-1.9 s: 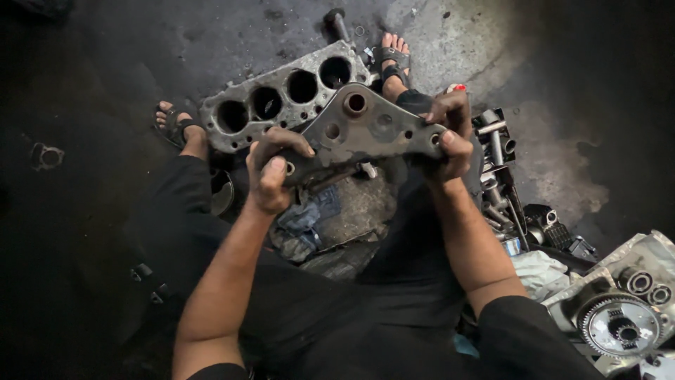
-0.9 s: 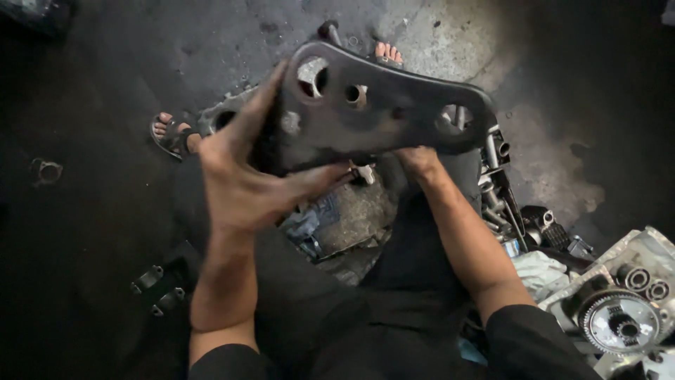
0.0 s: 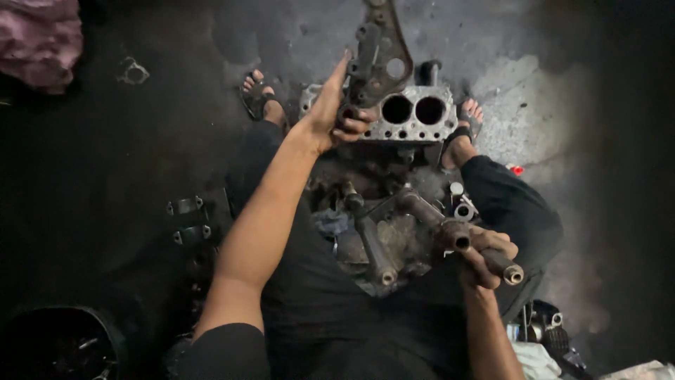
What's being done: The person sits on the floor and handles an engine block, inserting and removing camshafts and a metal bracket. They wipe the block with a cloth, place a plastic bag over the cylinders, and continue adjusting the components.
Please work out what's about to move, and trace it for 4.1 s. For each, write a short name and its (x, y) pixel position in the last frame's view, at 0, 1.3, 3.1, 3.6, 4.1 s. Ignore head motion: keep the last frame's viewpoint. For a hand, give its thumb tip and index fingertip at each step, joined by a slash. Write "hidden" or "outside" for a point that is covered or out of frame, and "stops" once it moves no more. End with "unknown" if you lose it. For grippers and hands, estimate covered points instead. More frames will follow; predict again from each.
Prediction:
dark triangular metal bracket plate: (374, 60) (377, 109) (382, 120) stops
motorcycle front fork assembly: (417, 222) (378, 276) stops
left hand: (343, 55)/(377, 93) (369, 129)/(365, 90) (308, 125)/(286, 101) unknown
right hand: (465, 250)/(469, 255) (441, 368)/(403, 337) (545, 272)/(540, 270) (459, 279)/(474, 273) (495, 274)/(502, 270)

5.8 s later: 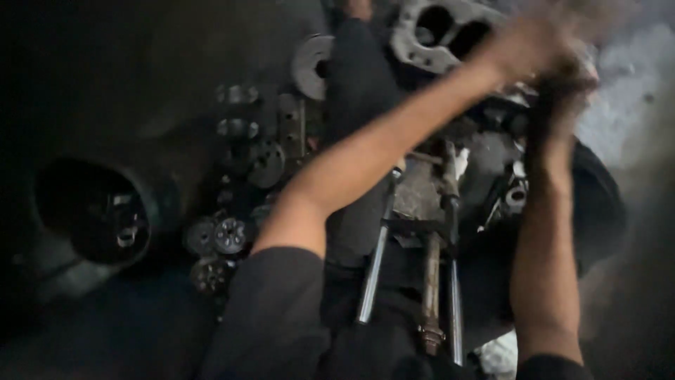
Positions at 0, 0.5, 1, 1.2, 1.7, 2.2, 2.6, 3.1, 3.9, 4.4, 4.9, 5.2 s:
cylindrical steel punch: hidden hidden hidden (248, 106) (468, 108) (414, 113) (428, 117) (431, 99) outside (540, 56) (532, 56) (523, 58)
heavy hammer with dark handle: (567, 222) (567, 222) (567, 222) (567, 222) (567, 222) (567, 222) (567, 222) (600, 246) outside (609, 127) (585, 117) outside
left hand: (647, 69)/outside (264, 88)/(268, 75) (276, 153)/(274, 147) (268, 112)/(262, 106) (494, 112)/(497, 103) (424, 93)/(424, 99) (441, 96)/(437, 101) (445, 77)/(443, 90) (565, 3)/outside (548, 71)/(563, 38) (542, 64)/(565, 37) (537, 56)/(560, 36)

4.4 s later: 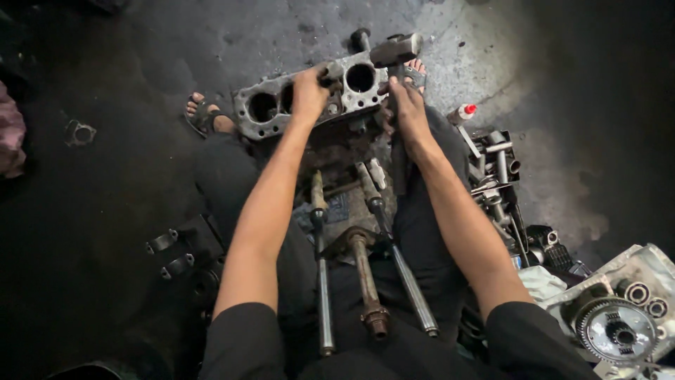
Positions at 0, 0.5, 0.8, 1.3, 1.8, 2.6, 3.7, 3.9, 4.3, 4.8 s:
dark triangular metal bracket plate: (330, 106) (330, 106) (330, 106) (330, 106) (323, 102) (335, 79) stops
cylindrical steel punch: (331, 75) (329, 78) (327, 82) (327, 80) (307, 67) (323, 71) (335, 73) (335, 73) (330, 72) (324, 71)
heavy hammer with dark handle: (398, 84) (378, 89) (525, 103) (357, 76) (398, 71) (395, 78) (386, 72) (431, 95) (348, 84) (386, 68)
left hand: (344, 79)/(334, 57) (339, 78)/(336, 55) (335, 76)/(335, 56) (335, 74)/(334, 59) (321, 69)/(305, 64) (336, 75)/(320, 64) (340, 73)/(340, 47) (338, 74)/(339, 48) (344, 69)/(342, 57) (340, 68)/(331, 37)
right hand: (393, 80)/(383, 94) (370, 91)/(369, 90) (489, 99)/(454, 59) (345, 83)/(354, 77) (392, 56)/(388, 74) (389, 65)/(387, 82) (376, 76)/(375, 83) (398, 107)/(387, 93) (335, 93)/(347, 82) (372, 51)/(369, 61)

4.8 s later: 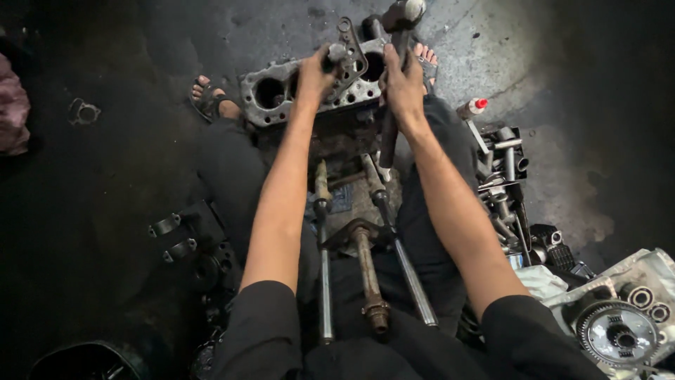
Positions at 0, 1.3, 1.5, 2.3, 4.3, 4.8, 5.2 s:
dark triangular metal bracket plate: (348, 65) (348, 65) (347, 70) (325, 84) stops
cylindrical steel punch: (333, 57) (327, 36) (324, 39) (312, 51) hidden hidden hidden
heavy hammer with dark handle: (399, 55) (395, 52) (408, 50) (399, 61) (373, 111) stops
clear plastic bag of small parts: hidden hidden hidden hidden (339, 148) (337, 148) (352, 121)
left hand: (351, 54)/(343, 21) (352, 28)/(337, 21) (349, 62)/(323, 41) (330, 50)/(314, 47) unknown
right hand: (385, 37)/(381, 47) (378, 48)/(376, 57) (400, 36)/(394, 53) (391, 34)/(382, 52) (313, 179)/(306, 163) (346, 150)/(345, 136) (319, 178)/(328, 177)

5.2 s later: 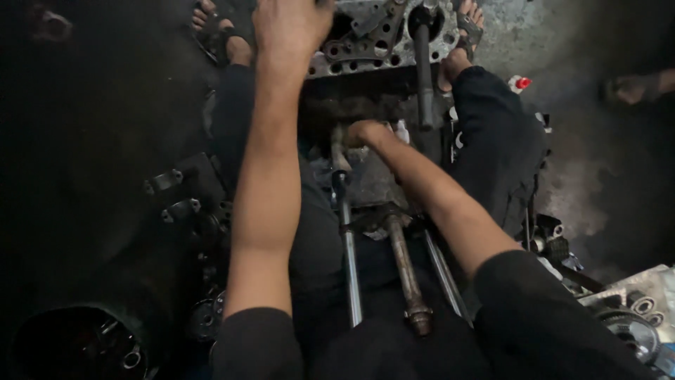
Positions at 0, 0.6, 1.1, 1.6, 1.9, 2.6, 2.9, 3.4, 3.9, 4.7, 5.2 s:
clear plastic bag of small parts: (392, 88) (471, 15) (510, 3) outside outside (408, 30) (423, 44) (416, 31) (453, 8) (451, 10) (445, 6)
right hand: (339, 145)/(347, 144) (603, 7)/(525, 1) (492, 43)/outside (493, 46)/outside (487, 15)/outside (468, 16)/(470, 0) (504, 2)/outside (462, 16)/(450, 19) (509, 1)/outside (524, 0)/(501, 3) outside

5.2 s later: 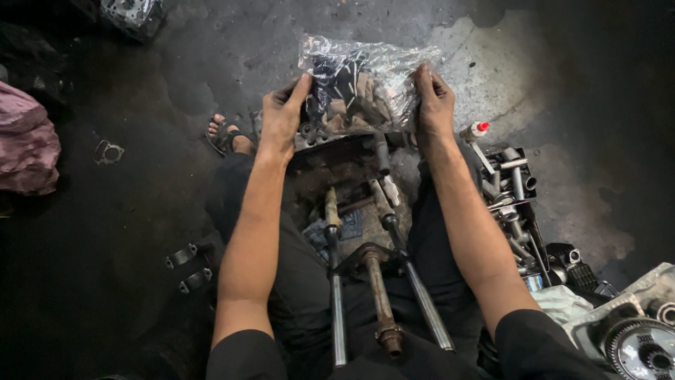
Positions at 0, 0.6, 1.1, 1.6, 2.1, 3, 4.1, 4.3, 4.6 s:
clear plastic bag of small parts: (362, 84) (359, 84) (353, 89) (377, 119) (362, 119) (354, 113) (355, 126) (353, 124) (357, 129)
left hand: (307, 78)/(315, 80) (302, 76)/(309, 79) (308, 89)/(313, 89) (303, 85)/(302, 72) (361, 113)/(359, 103) (347, 111)/(344, 102) (351, 127)/(340, 114) (345, 122)/(338, 113) (352, 122)/(343, 114)
right hand: (424, 69)/(412, 73) (422, 71)/(411, 76) (405, 81)/(398, 93) (384, 96)/(382, 102) (376, 102)/(369, 99) (355, 120)/(353, 113) (359, 115)/(359, 109) stops

